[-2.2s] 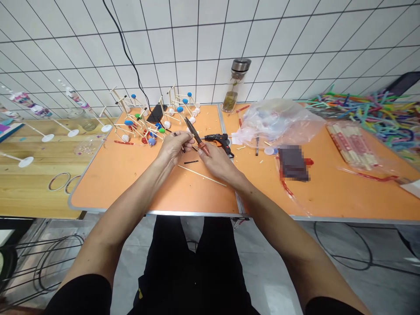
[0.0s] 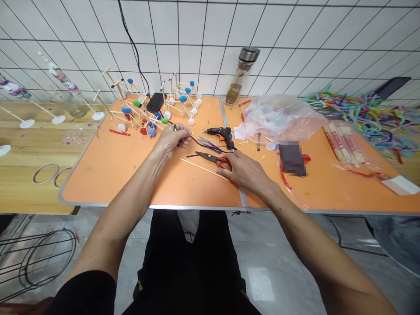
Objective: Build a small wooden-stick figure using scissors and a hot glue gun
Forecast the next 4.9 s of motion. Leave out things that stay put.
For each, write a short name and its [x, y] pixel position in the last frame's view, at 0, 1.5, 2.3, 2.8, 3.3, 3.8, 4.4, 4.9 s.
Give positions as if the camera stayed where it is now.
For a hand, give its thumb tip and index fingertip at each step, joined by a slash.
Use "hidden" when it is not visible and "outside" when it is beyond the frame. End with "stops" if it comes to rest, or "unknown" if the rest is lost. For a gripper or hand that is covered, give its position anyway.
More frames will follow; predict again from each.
small wooden-stick figure with black tip: [179, 133] [186, 136] [194, 139] [196, 132] [196, 133] [203, 131] [205, 130] [195, 118]
left hand: [193, 134]/[189, 133] [196, 136]/[192, 136] [200, 130]/[196, 139] [204, 126]/[197, 131] [204, 127]/[199, 130] [211, 134]/[204, 140] [212, 135]/[204, 141] [202, 124]/[194, 132]
right hand: [220, 168]/[224, 163] [236, 122]/[232, 123] [206, 136]/[202, 139] [198, 132]/[203, 138] [192, 137]/[196, 140] [210, 126]/[208, 126] [210, 128]/[212, 132] [214, 119]/[216, 122]

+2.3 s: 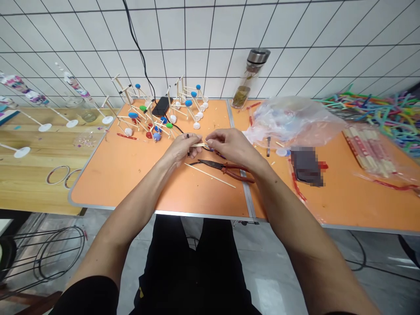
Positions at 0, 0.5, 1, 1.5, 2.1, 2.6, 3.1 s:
small wooden-stick figure with black tip: [199, 144] [201, 137] [200, 138] [208, 136] [210, 135] [200, 123] [201, 126]
left hand: [205, 135]/[201, 144] [209, 131]/[201, 136] [208, 132]/[204, 135] [216, 140]/[209, 145] [217, 140]/[209, 146] [207, 129]/[199, 137] [206, 130]/[202, 140]
right hand: [211, 141]/[207, 144] [203, 137]/[208, 143] [196, 142]/[200, 145] [215, 131]/[213, 131] [215, 133]/[217, 137] [219, 123]/[222, 127] [208, 141]/[208, 142]

